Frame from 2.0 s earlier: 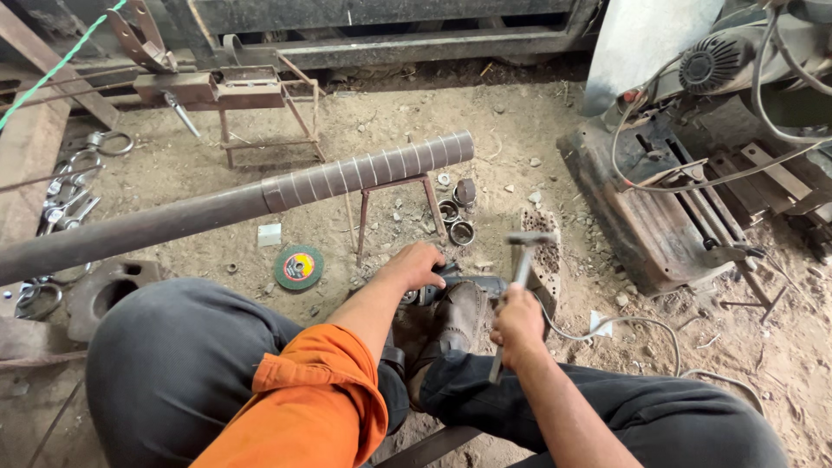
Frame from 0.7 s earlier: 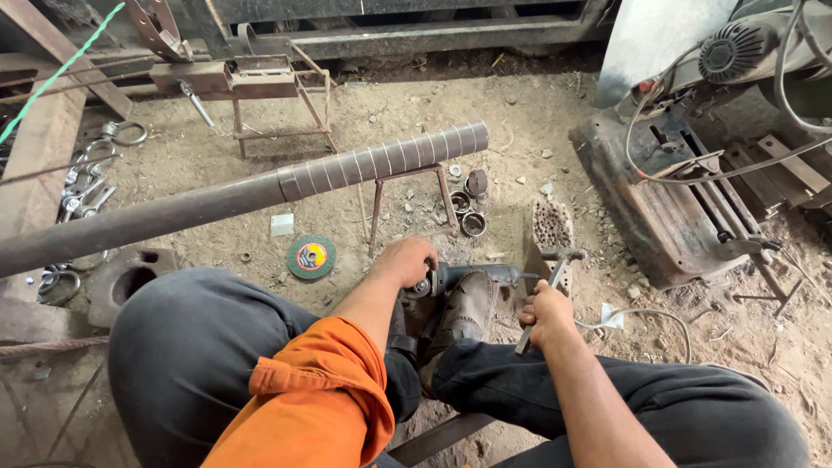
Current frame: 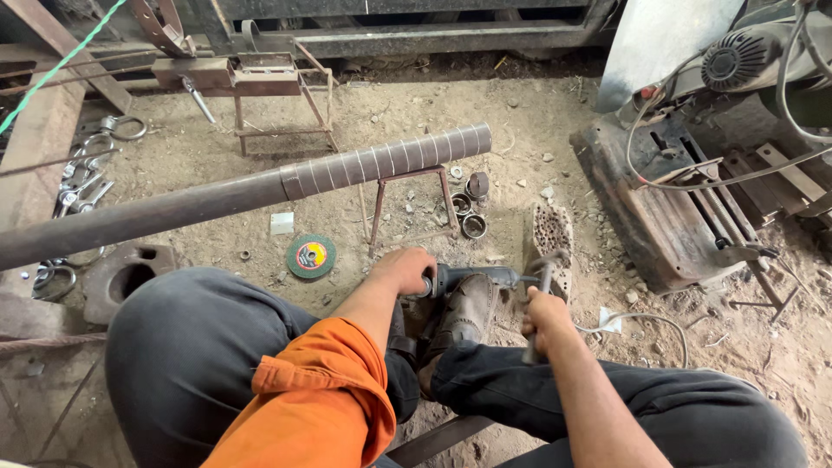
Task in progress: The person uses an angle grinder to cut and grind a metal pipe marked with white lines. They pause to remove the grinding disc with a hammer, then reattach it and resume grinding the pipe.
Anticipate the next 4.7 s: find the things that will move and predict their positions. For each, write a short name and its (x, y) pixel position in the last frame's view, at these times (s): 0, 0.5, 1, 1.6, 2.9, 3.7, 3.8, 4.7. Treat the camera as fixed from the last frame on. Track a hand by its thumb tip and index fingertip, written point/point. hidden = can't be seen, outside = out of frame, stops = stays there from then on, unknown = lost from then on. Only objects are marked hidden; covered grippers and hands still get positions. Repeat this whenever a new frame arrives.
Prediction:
metal hammer: (542, 292) (545, 295) (590, 252) (590, 283) stops
angle grinder: (462, 277) (465, 277) (457, 285) (452, 282) (476, 275) (483, 261) (483, 267) (478, 291)
green cutting disc: (311, 256) (311, 256) (311, 256) (311, 256) (311, 256) (311, 256) (287, 260) hidden
small worn grey disc: hidden hidden hidden (433, 283) (453, 262) (357, 269) stops
left hand: (417, 284)/(430, 278) (415, 286)/(422, 276) (409, 293)/(411, 281) (409, 289)/(417, 280) (458, 278)/(453, 246) (335, 241)/(327, 244) (319, 231)/(316, 231) (318, 238)/(308, 240)
right hand: (530, 289)/(527, 301) (552, 313)/(559, 309) (596, 272)/(604, 260) (447, 297)/(442, 263) (477, 298)/(485, 266) (480, 286)/(499, 263) (478, 290)/(496, 269) (475, 309)/(486, 285)

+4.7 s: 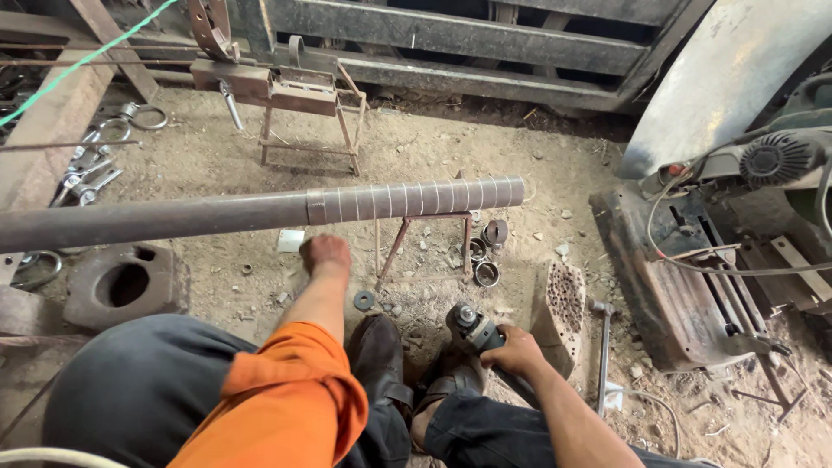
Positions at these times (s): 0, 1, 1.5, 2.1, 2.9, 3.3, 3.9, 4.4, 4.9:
green cutting disc: hidden (478, 306) (474, 316) (475, 314) (481, 320) stops
left hand: (333, 260)/(323, 260) (456, 307)/(452, 314) (452, 316)/(447, 319) (453, 317)/(448, 326) (473, 302)/(490, 296) (483, 306)/(492, 300) (486, 310)/(489, 303) (479, 329)/(483, 308) (470, 324)/(489, 308)

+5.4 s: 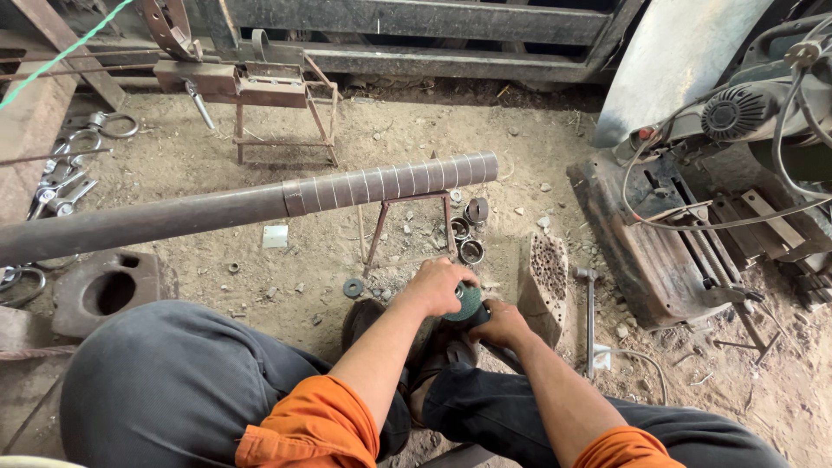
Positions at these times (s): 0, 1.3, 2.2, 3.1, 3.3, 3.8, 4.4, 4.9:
angle grinder: (480, 316) (479, 318) (483, 313) (495, 298) (493, 298) (503, 317) stops
green cutting disc: (463, 299) (460, 300) (465, 292) (481, 229) (479, 223) (501, 229) (507, 229) (509, 231)
left hand: (452, 301)/(474, 287) (459, 274)/(470, 270) (462, 280)/(471, 271) (434, 250)/(488, 250) (440, 245)/(492, 253) (450, 258)/(516, 267) (456, 258)/(520, 273) (458, 262)/(521, 274)
right hand: (472, 339)/(483, 313) (472, 341)/(483, 315) (474, 333)/(486, 308) (495, 308)/(493, 255) (518, 284)/(530, 218) (518, 282)/(492, 192) (515, 243)/(497, 204) (525, 257)/(501, 196)

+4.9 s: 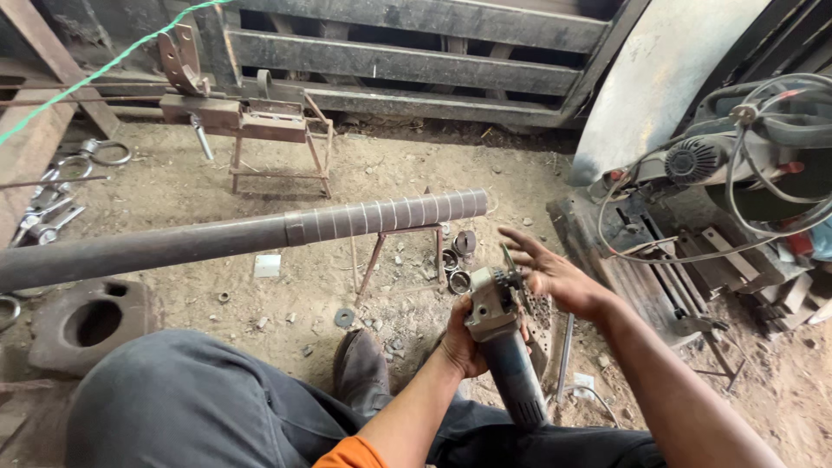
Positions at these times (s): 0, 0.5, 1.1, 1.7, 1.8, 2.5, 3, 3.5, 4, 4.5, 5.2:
angle grinder: (504, 347) (511, 348) (518, 350) (517, 350) (519, 350) (488, 322) (547, 311) (535, 295) (543, 301) (542, 301) (550, 292)
green cutting disc: (510, 263) (519, 265) (533, 260) (536, 258) (538, 258) (487, 255) (581, 240) (501, 228) (532, 227) (538, 225) (542, 218)
metal lock nut: hidden hidden hidden hidden hidden (493, 254) (584, 242) (496, 227) (529, 225) (535, 223) (538, 218)
left hand: (462, 291)/(519, 303) (467, 295)/(526, 304) (482, 290)/(536, 304) (482, 289)/(538, 301) (484, 289)/(539, 302) (420, 256)/(498, 258) (531, 359)/(534, 318) (547, 361)/(552, 332) (557, 358)/(555, 341) (553, 359)/(555, 340) (564, 360)/(547, 318)
right hand: (529, 287)/(501, 230) (503, 304)/(498, 240) (525, 287)/(512, 244) (529, 281)/(516, 241) (531, 281)/(516, 241) (519, 342)/(480, 331) (529, 292)/(536, 280) (563, 276)/(524, 277) (576, 269)/(530, 281) (578, 271)/(529, 277) (585, 272)/(539, 268)

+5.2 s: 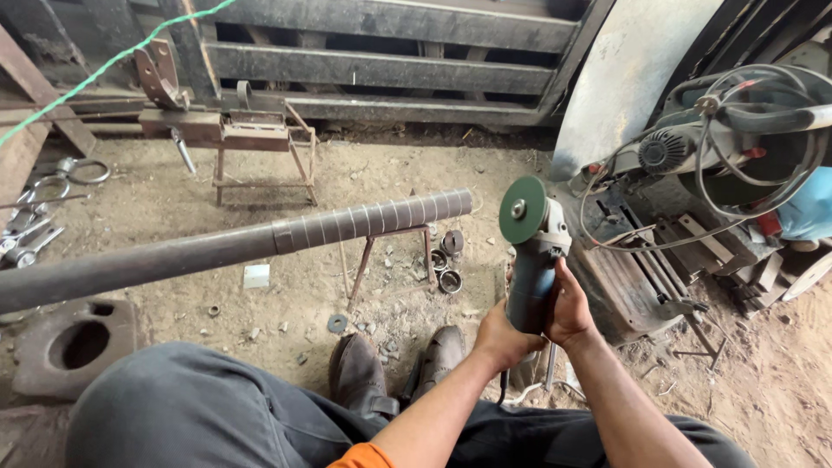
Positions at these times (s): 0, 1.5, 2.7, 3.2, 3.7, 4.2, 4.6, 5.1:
angle grinder: (533, 279) (638, 205) (504, 263) (500, 264) stops
green cutting disc: (521, 209) (685, 100) (483, 216) (477, 223) stops
metal pipe with white lines: (241, 244) (241, 244) (225, 254) (243, 248) (248, 239) stops
metal lock nut: (517, 209) (679, 101) (481, 216) (474, 223) stops
left hand: (549, 343)/(532, 305) (361, 247)/(346, 175) (211, 299)/(211, 238) (215, 277)/(213, 236) (221, 266)/(218, 222) stops
right hand: (564, 257)/(522, 257) (625, 184)/(656, 170) (485, 262)/(497, 248) (482, 263)/(496, 252) stops

